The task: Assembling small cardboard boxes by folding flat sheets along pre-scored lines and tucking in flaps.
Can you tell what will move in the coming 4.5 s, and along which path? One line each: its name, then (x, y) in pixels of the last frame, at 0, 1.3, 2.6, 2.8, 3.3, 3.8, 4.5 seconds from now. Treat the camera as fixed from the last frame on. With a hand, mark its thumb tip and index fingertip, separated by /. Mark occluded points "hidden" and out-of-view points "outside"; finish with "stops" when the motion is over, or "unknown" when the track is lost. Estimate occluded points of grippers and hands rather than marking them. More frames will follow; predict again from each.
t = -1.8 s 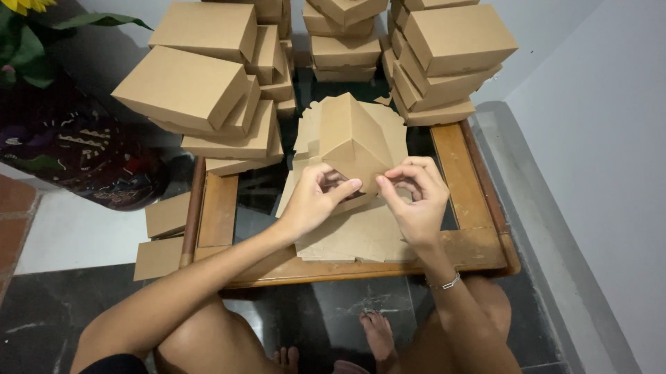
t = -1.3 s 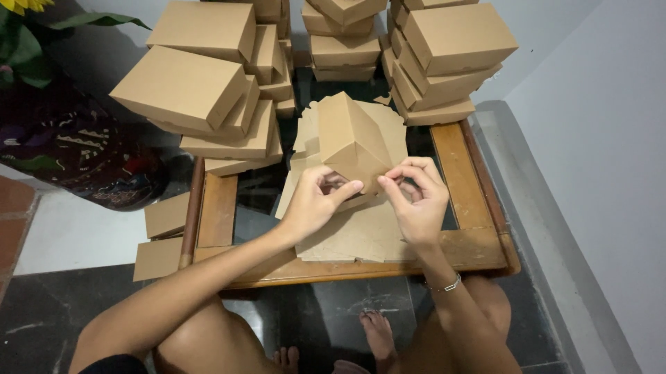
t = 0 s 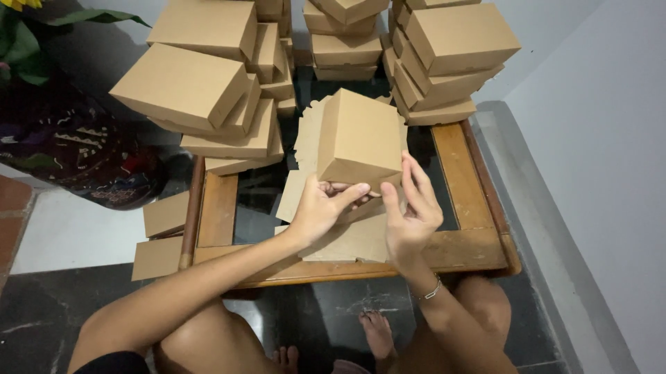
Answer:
brown cardboard clamshell box: (359, 145) (356, 152) (330, 155) (334, 155) (352, 150) (373, 177) (354, 187)
left hand: (368, 188)/(366, 177) (376, 191)/(376, 189) (367, 186)/(364, 177) (372, 191)/(368, 180) (366, 197)/(360, 200) (329, 185)/(328, 191) (305, 174)/(319, 159)
right hand: (381, 181)/(404, 159) (384, 182)/(403, 163) (377, 190)/(387, 177) (378, 187)/(390, 176) (480, 180)/(433, 135) (405, 161)/(412, 145) (379, 161)/(380, 157)

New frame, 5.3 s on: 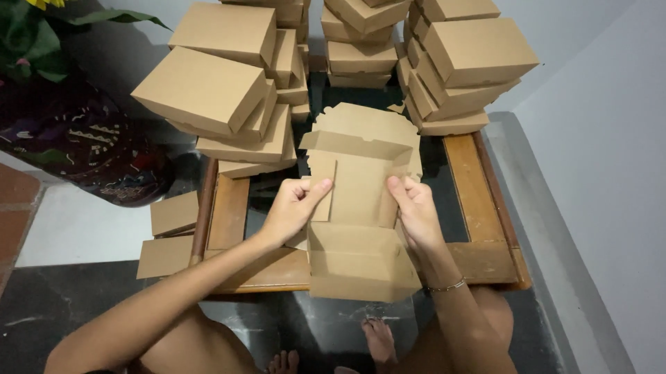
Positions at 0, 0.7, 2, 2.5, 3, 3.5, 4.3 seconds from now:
brown cardboard clamshell box: (360, 213) (352, 230) (362, 205) (336, 158) (346, 170) (362, 163) (375, 165)
left hand: (330, 181)/(327, 207) (305, 167)/(319, 178) (333, 198)/(331, 181) (315, 164)/(293, 148) (345, 198)/(301, 152) (321, 181)/(324, 175) (334, 198)/(323, 197)
right hand: (393, 176)/(382, 188) (378, 189)/(365, 189) (454, 162)/(419, 153) (436, 170)/(411, 158) (351, 211)/(363, 194) (376, 195)/(379, 193) (350, 204)/(352, 206)

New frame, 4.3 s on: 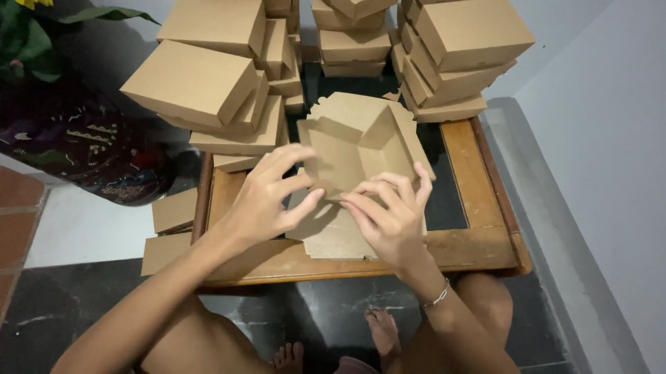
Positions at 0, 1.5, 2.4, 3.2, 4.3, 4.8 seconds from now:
brown cardboard clamshell box: (364, 154) (346, 144) (348, 141) (335, 145) stops
left hand: (325, 189)/(313, 188) (355, 204)/(356, 206) (353, 197)/(354, 201) (354, 198)/(355, 203) (361, 196)/(362, 201) (361, 201)/(361, 205)
right hand: (341, 195)/(343, 196) (380, 195)/(384, 190) (377, 188)/(381, 186) (380, 192)/(378, 189) (390, 189)/(383, 184) (386, 191)/(382, 188)

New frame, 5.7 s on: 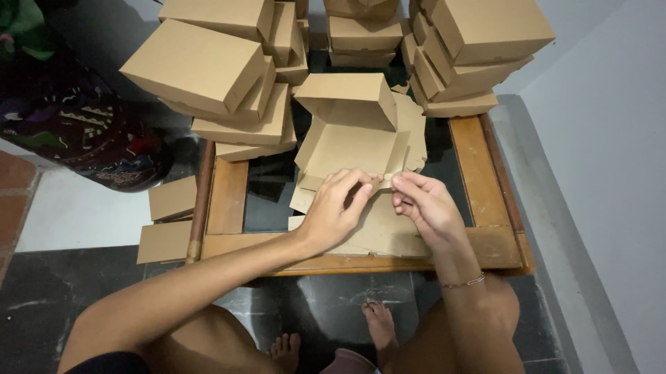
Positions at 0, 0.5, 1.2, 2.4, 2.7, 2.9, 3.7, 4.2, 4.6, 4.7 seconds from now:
left hand: (370, 186)/(372, 192) (369, 187)/(370, 192) (354, 205)/(351, 207) (351, 203)/(343, 205) (353, 201)/(343, 205) (355, 187)/(353, 193) (361, 176)/(362, 152) (369, 182)/(368, 166) (370, 185)/(370, 171) (375, 190)/(375, 178)
right hand: (398, 181)/(389, 179) (400, 179)/(389, 180) (373, 214)/(383, 197) (371, 208)/(371, 207) (376, 208)/(373, 203) (383, 206)/(398, 184) (380, 167)/(379, 163) (379, 174)/(382, 175) (383, 178)/(382, 176) (387, 180)/(385, 180)

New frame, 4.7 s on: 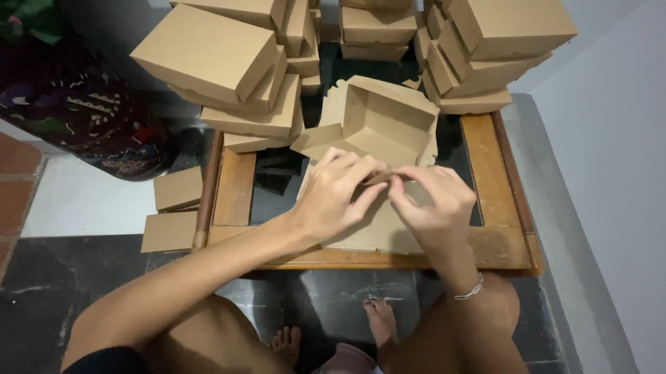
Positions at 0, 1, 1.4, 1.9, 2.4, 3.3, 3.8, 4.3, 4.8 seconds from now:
brown cardboard clamshell box: (373, 131) (371, 130) (368, 136) (371, 134) (371, 131) (373, 138) (371, 131) (370, 126) (389, 104)
left hand: (385, 184)/(386, 171) (377, 196)/(381, 187) (377, 202)/(380, 192) (376, 198)/(380, 201) (381, 193)/(385, 190) (379, 197)/(385, 197) (382, 191)/(387, 187) (380, 182)/(382, 178) (382, 161)/(387, 155)
right hand: (398, 174)/(397, 173) (401, 192)/(395, 180) (391, 205)/(388, 189) (395, 205)/(390, 187) (398, 184)/(405, 173) (393, 198)/(389, 190) (398, 193)/(397, 180) (395, 197)/(398, 178) (408, 164)/(407, 159)

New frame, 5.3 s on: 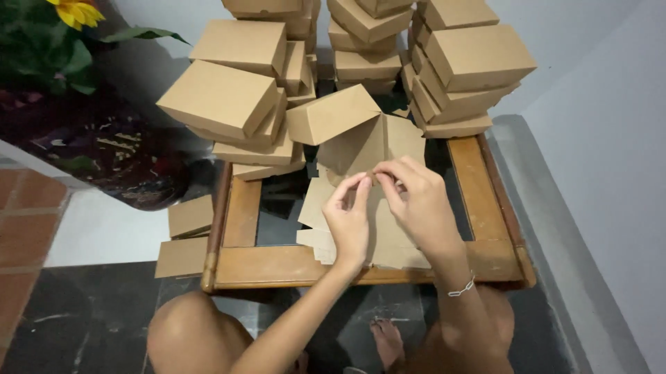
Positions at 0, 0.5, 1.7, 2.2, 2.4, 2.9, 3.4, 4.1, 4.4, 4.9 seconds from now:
brown cardboard clamshell box: (341, 133) (345, 146) (355, 156) (348, 161) (346, 160) (345, 161) (342, 159) (348, 149) (336, 164) (340, 174)
left hand: (369, 182)/(370, 172) (381, 191)/(378, 180) (387, 202)/(390, 194) (383, 199)/(386, 192) (385, 198)/(385, 187) (383, 201)/(387, 185) (383, 200)/(382, 183) (388, 194)/(388, 192) (392, 199)/(391, 195) (391, 192)/(393, 185)
right hand: (380, 177)/(375, 175) (398, 186)/(410, 175) (396, 200)/(401, 195) (393, 202)/(395, 195) (391, 203)/(393, 191) (397, 199)/(397, 193) (393, 196)/(392, 190) (396, 195)/(395, 189) (399, 196)/(396, 189) (396, 192)/(406, 183)

